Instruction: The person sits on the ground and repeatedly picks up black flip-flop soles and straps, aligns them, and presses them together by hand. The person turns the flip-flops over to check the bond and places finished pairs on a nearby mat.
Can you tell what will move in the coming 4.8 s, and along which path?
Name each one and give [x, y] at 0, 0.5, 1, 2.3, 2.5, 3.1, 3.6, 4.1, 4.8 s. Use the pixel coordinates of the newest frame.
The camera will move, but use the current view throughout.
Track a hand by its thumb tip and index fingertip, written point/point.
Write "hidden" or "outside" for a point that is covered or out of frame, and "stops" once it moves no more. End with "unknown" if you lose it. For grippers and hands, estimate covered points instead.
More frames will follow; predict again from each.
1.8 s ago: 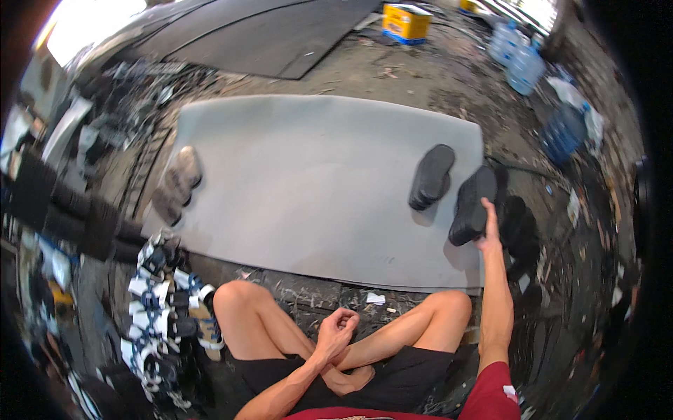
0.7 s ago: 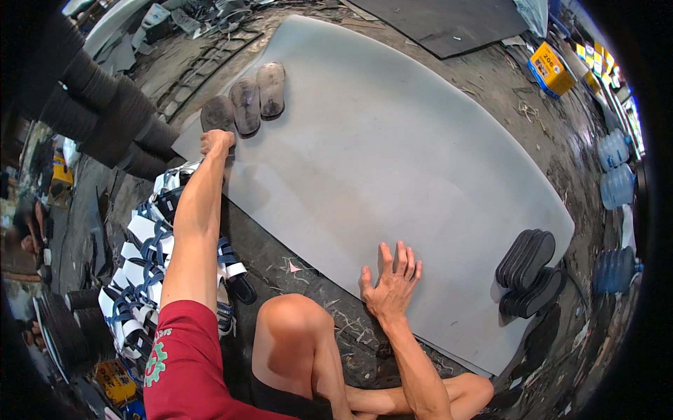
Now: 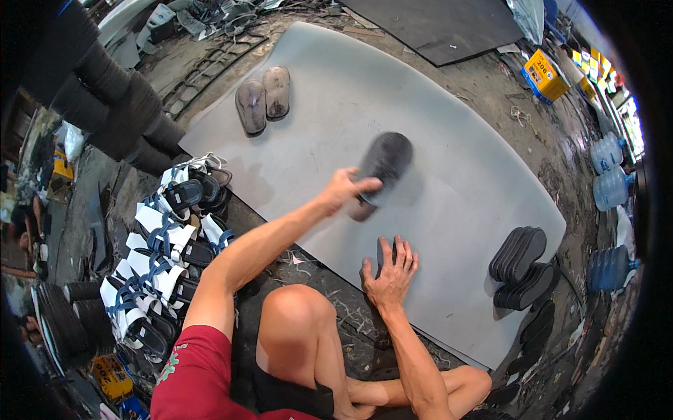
glue-coated black treaded outsole: [277, 92] [277, 92] [277, 92] [385, 116] hidden hidden hidden outside outside
smooth black foam sole: hidden hidden hidden hidden [406, 224] [370, 376] [348, 389] [340, 397] [330, 407]
glue-coated black treaded outsole: [383, 168] [406, 200] stops
glue-coated black sole: [251, 107] [251, 101] [254, 114] [370, 178] stops
left hand: [377, 183]/[368, 178] [257, 110]/[232, 116] [259, 115]/[251, 121] [345, 168]/[342, 129] [335, 285]/[351, 254] [295, 386]/[315, 406] [285, 400]/[306, 413] outside/[309, 408] [302, 364]/[358, 339]
right hand: [368, 261]/[384, 240] [367, 264]/[383, 243] [367, 264]/[382, 242] [367, 262]/[383, 240] [485, 262]/[467, 239] [504, 391]/[492, 379] [438, 402]/[474, 370] [322, 416]/[326, 395] outside

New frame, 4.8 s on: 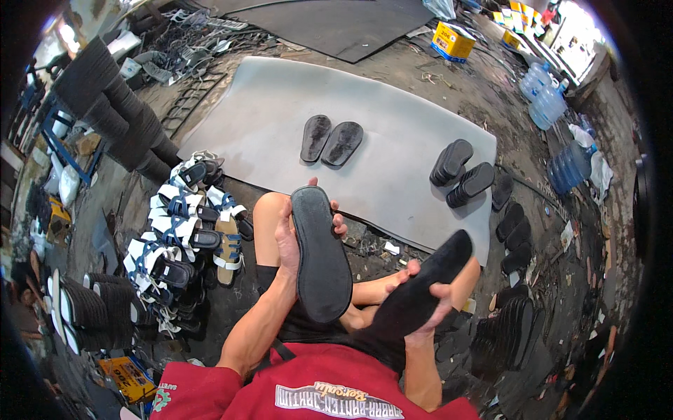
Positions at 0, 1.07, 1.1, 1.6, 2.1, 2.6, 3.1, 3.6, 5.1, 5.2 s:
glue-coated black treaded outsole: [423, 287] [362, 281] [362, 279] [361, 277] [363, 276] [337, 256] [399, 294] [397, 304] [360, 286] [363, 282]
smooth black foam sole: [321, 254] [334, 279] [334, 277] [337, 275] [343, 279] [323, 269] [386, 281] [383, 293] hidden hidden
left hand: [287, 198]/[316, 180] [312, 241]/[351, 207] [313, 241]/[353, 207] [317, 240]/[355, 204] [330, 237]/[361, 215] [304, 224]/[313, 183] [373, 268]/[414, 291] [373, 295]/[408, 311] [335, 234]/[351, 252] [350, 228]/[357, 248]
right hand: [444, 283]/[412, 271] [342, 316]/[365, 280] [341, 315]/[365, 279] [342, 309]/[364, 273] [346, 306]/[366, 269] [383, 296]/[387, 273] [452, 262]/[450, 259] [425, 272]/[429, 265] [388, 251]/[379, 265] [393, 245]/[383, 255]

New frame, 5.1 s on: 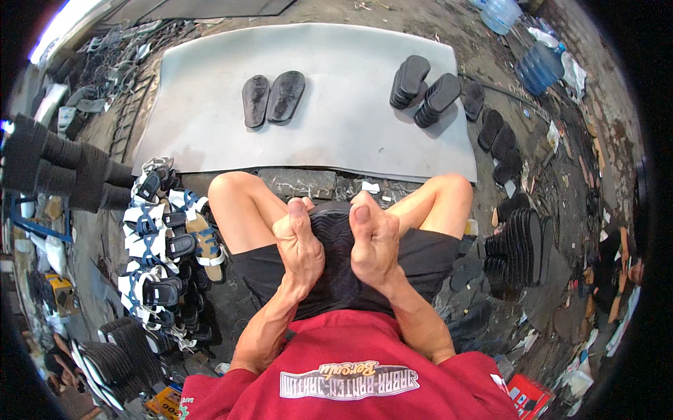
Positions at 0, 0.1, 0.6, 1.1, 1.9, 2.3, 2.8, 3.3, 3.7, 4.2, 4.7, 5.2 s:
glue-coated black treaded outsole: [334, 252] [336, 247] [339, 234] [342, 221] [351, 165] [363, 133] hidden hidden hidden hidden hidden hidden
glue-coated black treaded outsole: [285, 97] [285, 97] [285, 97] [285, 97] [285, 97] [285, 97] [285, 97] [302, 97] [367, 189] [390, 214] [407, 192] [331, 226]
smooth black foam sole: hidden hidden hidden hidden hidden hidden hidden [302, 101] [359, 198] [289, 224] [301, 228] [291, 223]
left hand: [290, 202]/[317, 214] [302, 190]/[321, 208] [343, 190]/[340, 219] [275, 189]/[305, 218] [312, 202]/[340, 206] [337, 159]/[321, 145] [290, 168]/[289, 165] [316, 158]/[298, 134] [386, 190]/[357, 166] [266, 194]/[259, 155] [255, 178]/[278, 154] [249, 204]/[273, 148]
right hand: [353, 204]/[351, 220] [357, 195]/[353, 208] [369, 204]/[359, 221] [390, 211]/[365, 214] [373, 208]/[364, 221] [371, 166]/[362, 147] [300, 133]/[306, 104] [315, 116]/[316, 99] [400, 215]/[406, 171] [413, 203]/[405, 186] [428, 182]/[382, 182] [322, 277]/[336, 228]

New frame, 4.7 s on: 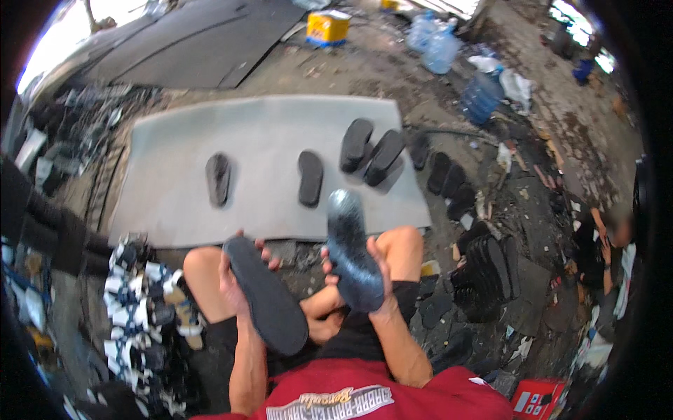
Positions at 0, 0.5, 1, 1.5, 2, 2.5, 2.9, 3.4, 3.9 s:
glue-coated black treaded outsole: [353, 252] [280, 293] [278, 297] [278, 297] [252, 289] [345, 306] [347, 311] [337, 320] [321, 325]
smooth black foam sole: [266, 295] [252, 293] [257, 298] [263, 300] [250, 297] [332, 292] [331, 293] [326, 298] [308, 304]
left hand: [220, 254]/[238, 231] [215, 280]/[231, 230] [230, 289]/[246, 229] [237, 283]/[251, 231] [200, 297]/[200, 249] [316, 305]/[361, 313] [309, 313]/[361, 324] [311, 285]/[346, 285] [301, 297]/[336, 274]
right hand: [374, 238]/[331, 246] [286, 335]/[290, 294] [287, 333]/[288, 294] [288, 330]/[287, 291] [327, 301]/[323, 283] [374, 267]/[373, 263] [369, 273]/[371, 262] [342, 292]/[343, 272] [339, 299]/[342, 280]

